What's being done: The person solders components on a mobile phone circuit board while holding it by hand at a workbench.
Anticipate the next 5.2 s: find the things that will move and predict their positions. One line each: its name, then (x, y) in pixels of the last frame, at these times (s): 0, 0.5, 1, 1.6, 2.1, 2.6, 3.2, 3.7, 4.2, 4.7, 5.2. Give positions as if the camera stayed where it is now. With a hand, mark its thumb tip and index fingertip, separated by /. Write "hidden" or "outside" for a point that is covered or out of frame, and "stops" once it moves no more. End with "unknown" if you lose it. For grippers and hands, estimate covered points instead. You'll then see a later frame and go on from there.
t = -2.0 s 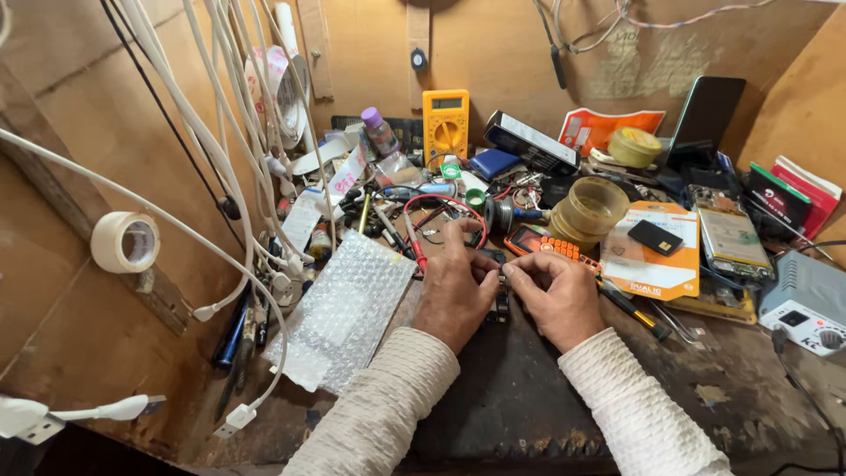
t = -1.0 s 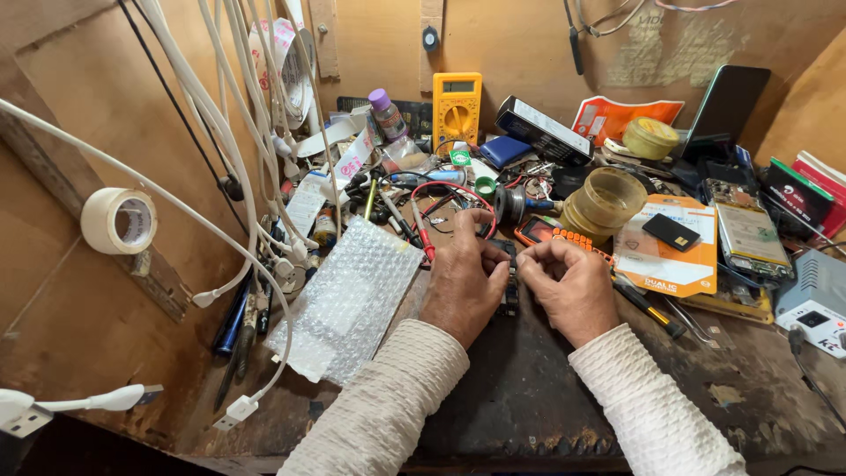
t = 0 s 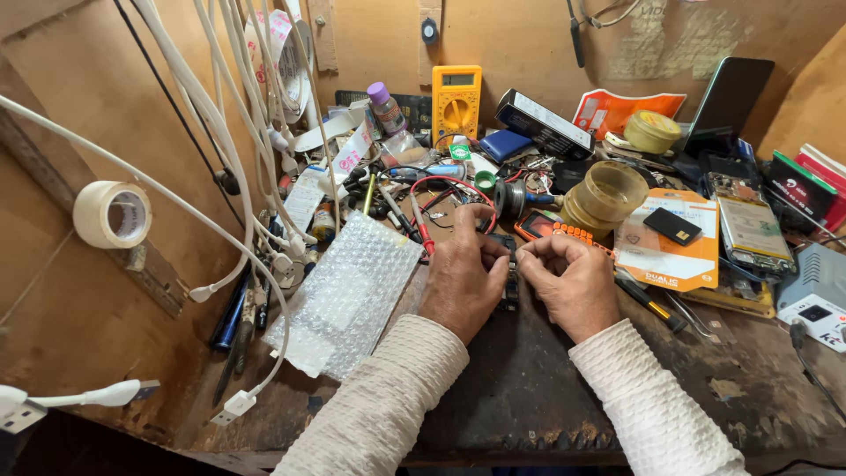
left hand: (505, 258)/(488, 214) (492, 244)/(477, 207) (480, 234)/(472, 211) (503, 264)/(491, 226) (503, 265)/(486, 227) (501, 260)/(483, 224) (500, 262)/(482, 225) (501, 261)/(483, 225) (479, 245)/(477, 223) (499, 260)/(456, 227) (505, 267)/(464, 246)
right hand: (521, 254)/(522, 260) (525, 253)/(521, 251) (520, 269)/(519, 259) (521, 248)/(528, 256) (513, 242)/(530, 252) (536, 235)/(535, 265) (523, 262)/(525, 265) (528, 255)/(532, 263) (547, 241)/(534, 268) (545, 246)/(539, 271) (543, 247)/(541, 273)

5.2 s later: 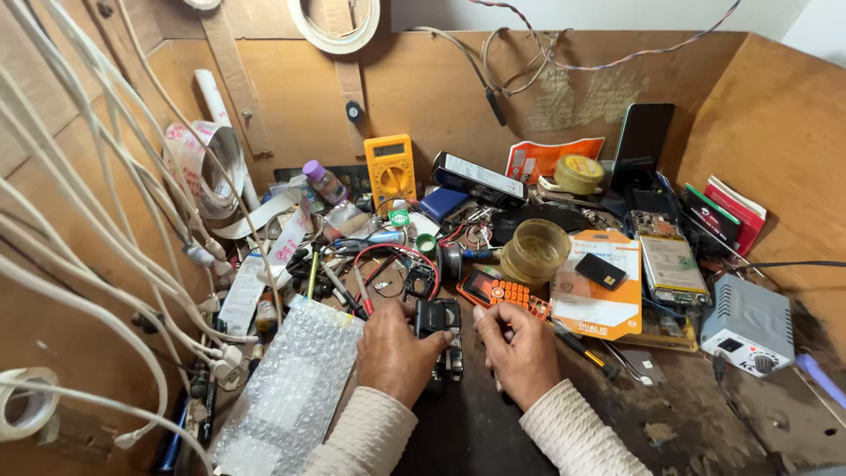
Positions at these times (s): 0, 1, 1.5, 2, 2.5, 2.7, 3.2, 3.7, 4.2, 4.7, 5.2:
left hand: (447, 336)/(407, 320) (436, 329)/(418, 324) (437, 331)/(417, 324) (432, 327)/(422, 324) (433, 328)/(418, 324) (432, 329)/(419, 324) (430, 330)/(422, 325) stops
right hand: (477, 313)/(481, 336) (480, 312)/(479, 334) (480, 313)/(480, 334) (470, 326)/(470, 328) (462, 334)/(471, 337) (463, 334)/(468, 335) (464, 334)/(466, 330) (468, 329)/(466, 329) (460, 333)/(466, 336) (461, 328)/(469, 332) (464, 325)/(474, 338)

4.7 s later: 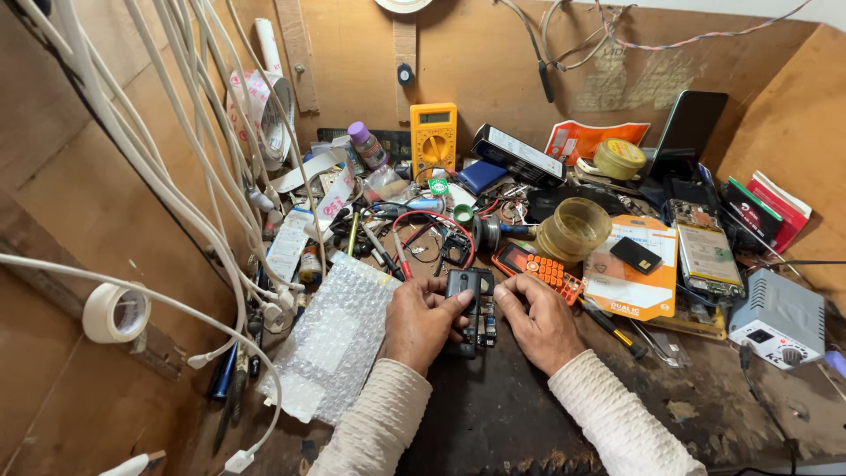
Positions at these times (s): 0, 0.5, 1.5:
black mobile phone housing: (463, 313) (464, 313) (491, 292)
left hand: (467, 295)/(452, 286) (468, 295)/(455, 288) (490, 298)/(486, 247)

